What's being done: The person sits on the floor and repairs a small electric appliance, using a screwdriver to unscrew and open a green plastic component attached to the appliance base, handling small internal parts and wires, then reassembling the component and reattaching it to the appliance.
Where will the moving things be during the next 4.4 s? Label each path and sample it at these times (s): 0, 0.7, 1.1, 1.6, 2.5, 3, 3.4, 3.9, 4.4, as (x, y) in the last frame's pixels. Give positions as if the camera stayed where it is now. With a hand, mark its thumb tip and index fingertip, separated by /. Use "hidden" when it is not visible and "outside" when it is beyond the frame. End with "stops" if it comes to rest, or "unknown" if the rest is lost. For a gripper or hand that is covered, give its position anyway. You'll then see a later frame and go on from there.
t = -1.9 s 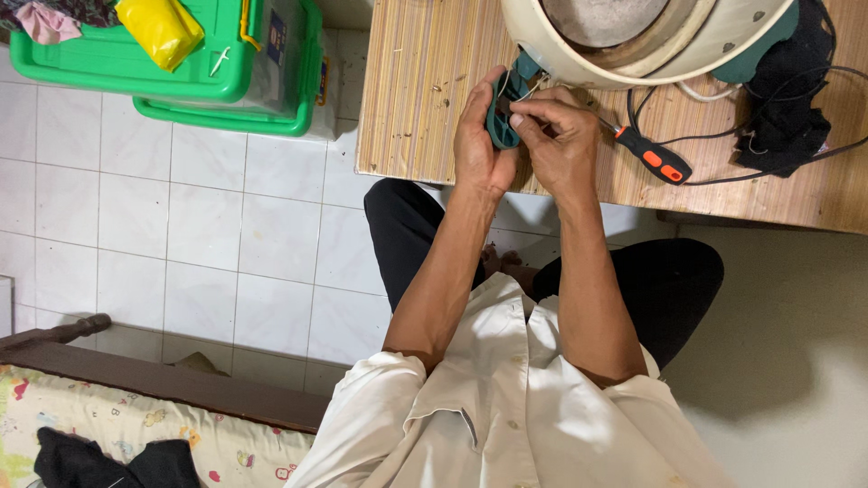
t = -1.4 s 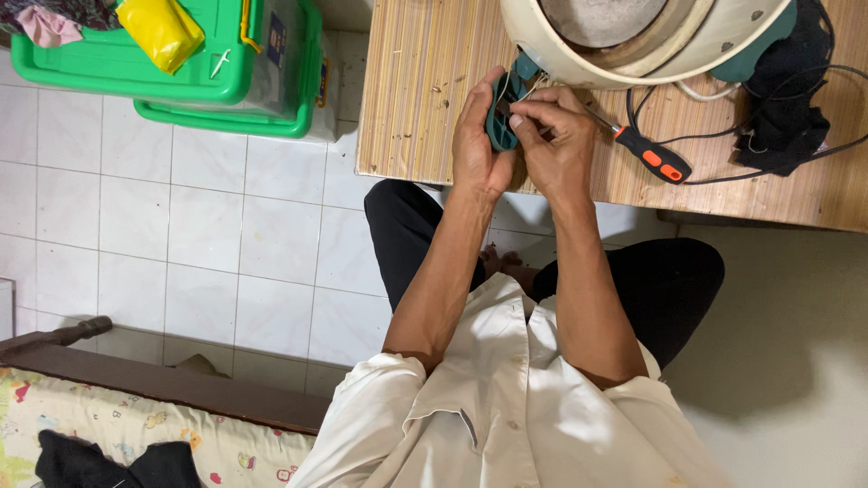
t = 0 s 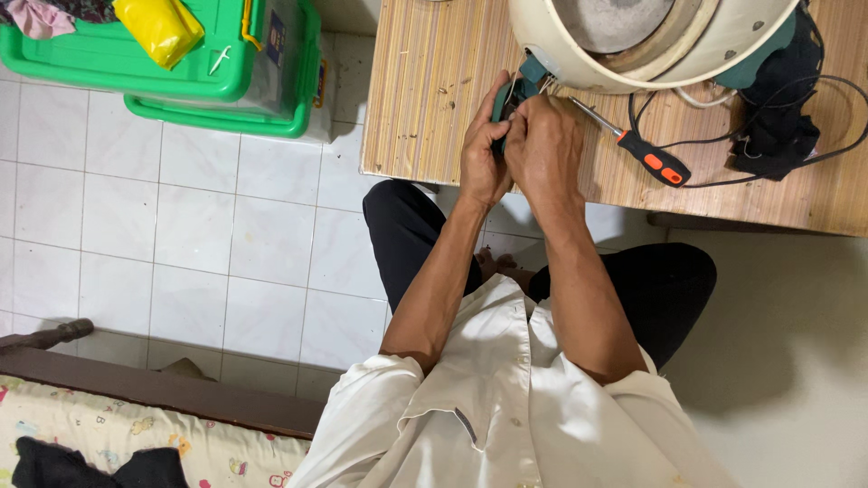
left hand: (505, 126)/(508, 74) (506, 122)/(509, 76) (506, 125)/(512, 75) (499, 124)/(508, 78) (488, 115)/(506, 78) (487, 111)/(505, 78) (485, 109)/(507, 80) (472, 109)/(507, 80) (475, 110)/(508, 80)

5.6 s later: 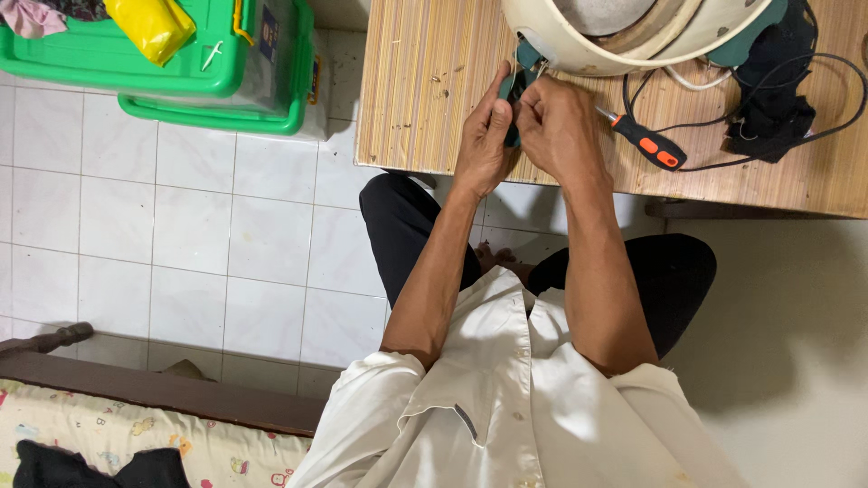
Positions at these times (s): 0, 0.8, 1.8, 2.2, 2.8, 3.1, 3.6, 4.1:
black and orange screwdriver: (636, 136) (636, 136) (633, 133) (649, 154) (603, 118) stops
left hand: (502, 104)/(508, 65) (493, 102)/(503, 67) (478, 95)/(505, 68) (505, 112)/(505, 67) (519, 115)/(504, 64) stops
right hand: (524, 107)/(529, 110) (520, 102)/(527, 108) (640, 154)/(643, 128) (643, 164)/(672, 153) (594, 119)/(637, 108) (594, 117)/(635, 105) (588, 120)/(621, 108) (586, 117)/(620, 107)

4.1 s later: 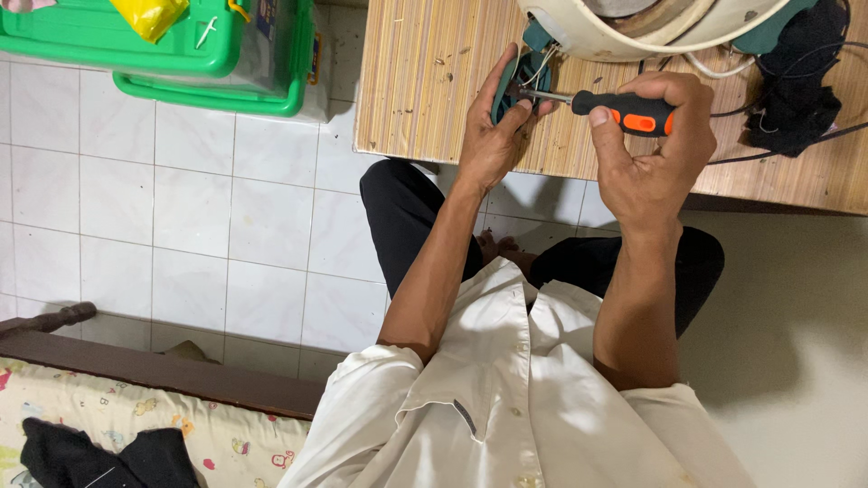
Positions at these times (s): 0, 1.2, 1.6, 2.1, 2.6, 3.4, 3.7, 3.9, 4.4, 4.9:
dark green plastic housing: (518, 87) (520, 90) (520, 88) (494, 91) (495, 95) (468, 92) stops
left hand: (528, 103)/(513, 45) (528, 108)/(519, 49) (528, 103)/(518, 51) (488, 92)/(465, 52) (497, 111)/(473, 75) (527, 96)/(520, 90) (518, 86)/(522, 83) stops
right hand: (597, 108)/(635, 99) (588, 107)/(598, 86) (604, 114)/(622, 92) (608, 109)/(633, 92) (611, 120)/(645, 102) (612, 125)/(650, 112) (611, 119)/(653, 109) (610, 116)/(650, 105) (607, 114)/(646, 105) (618, 125)/(639, 106)

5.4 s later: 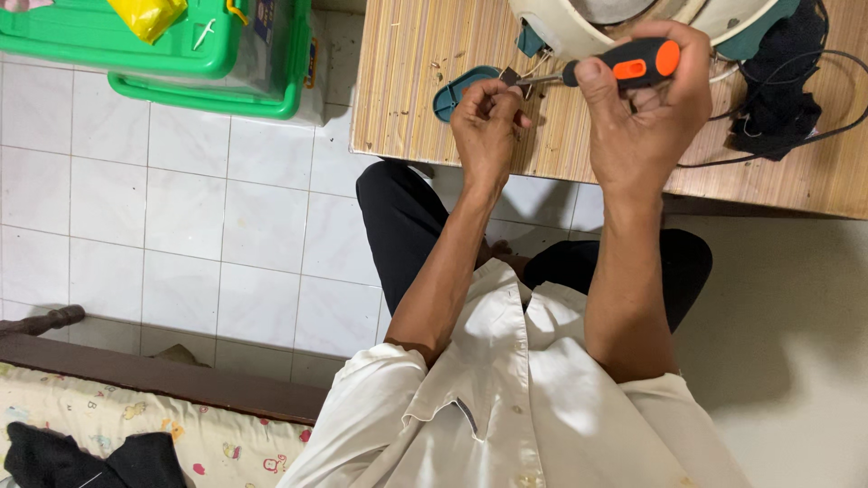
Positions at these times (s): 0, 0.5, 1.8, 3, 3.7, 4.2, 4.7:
black and orange screwdriver: (610, 68) (600, 78) (648, 86) (540, 66) (525, 80) stops
dark green plastic housing: (462, 92) (462, 92) (462, 92) (477, 86) (501, 105) stops
left hand: (513, 93)/(514, 90) (510, 94)/(507, 91) (506, 98)/(501, 91) (479, 116)/(449, 62) (518, 128)/(492, 78) (517, 127)/(486, 74) (520, 128)/(489, 80)
right hand: (583, 62)/(633, 39) (585, 62)/(582, 70) (593, 73)/(591, 89) (509, 93)/(518, 88) (518, 97)/(525, 88) (518, 91)/(526, 89) (515, 98)/(520, 86)

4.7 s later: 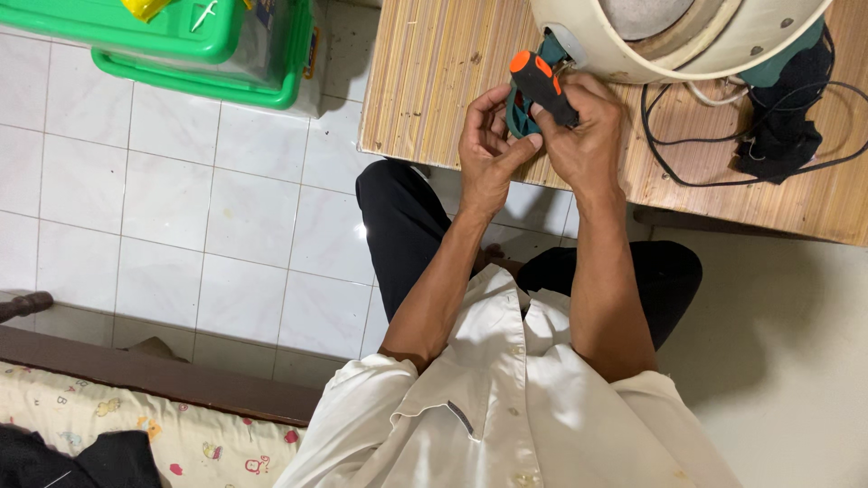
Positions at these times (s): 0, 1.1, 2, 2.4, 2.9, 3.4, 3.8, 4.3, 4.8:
black and orange screwdriver: (545, 91) (543, 101) (536, 103) (550, 96) (621, 102) (612, 97) (598, 98) (614, 75) (597, 38)
dark green plastic housing: (519, 114) (521, 115) (502, 107) (506, 101) (519, 93) (520, 93) (520, 94) (526, 100) (518, 99)
left hand: (537, 138)/(508, 88) (538, 135)/(508, 88) (523, 100)/(507, 81) (520, 99)/(505, 79) (521, 99)/(506, 79) (520, 99)/(505, 79) (521, 102)/(504, 80) (526, 109)/(517, 76) (517, 105)/(511, 77)
right hand: (536, 108)/(542, 96) (537, 117)/(540, 100) (535, 131)/(534, 100) (536, 120)/(545, 94) (585, 99)/(607, 86) (576, 95)/(596, 84) (560, 97)/(642, 68) (569, 85)/(719, 42) (561, 54)/outside

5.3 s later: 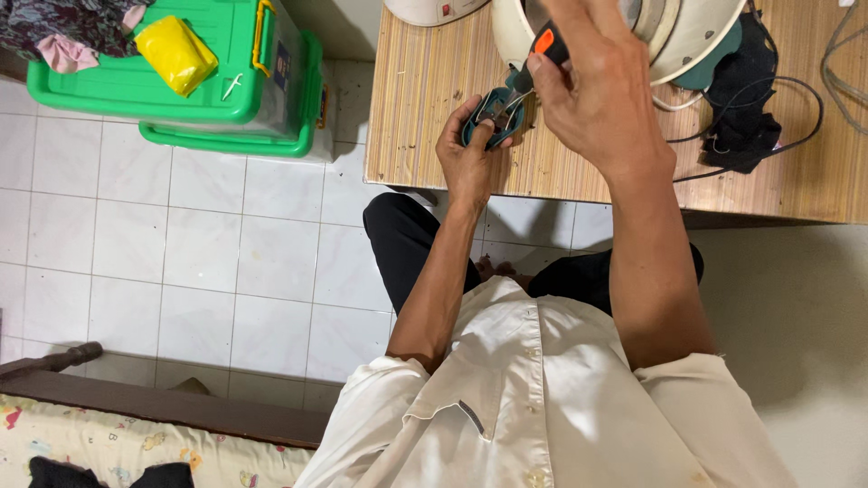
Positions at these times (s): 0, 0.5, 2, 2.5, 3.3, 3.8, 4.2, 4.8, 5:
black and orange screwdriver: (540, 57) (551, 60) (564, 38) (572, 56) (567, 59) (544, 51) (544, 94) (545, 121) (542, 122)
left hand: (488, 122)/(483, 99) (482, 126)/(479, 95) (484, 99)/(474, 83) (493, 104)/(483, 81) (511, 122)/(480, 89) (508, 132)/(479, 101) (496, 133)/(486, 104) (491, 122)/(486, 98) (487, 123)/(486, 98)
right hand: (532, 61)/outside (526, 69)/(559, 21) (536, 58)/(575, 18) (556, 80)/(598, 28) (546, 79)/(575, 31) (511, 54)/(559, 30) (530, 97)/(571, 69) (553, 144)/(561, 104) (549, 147)/(553, 111)

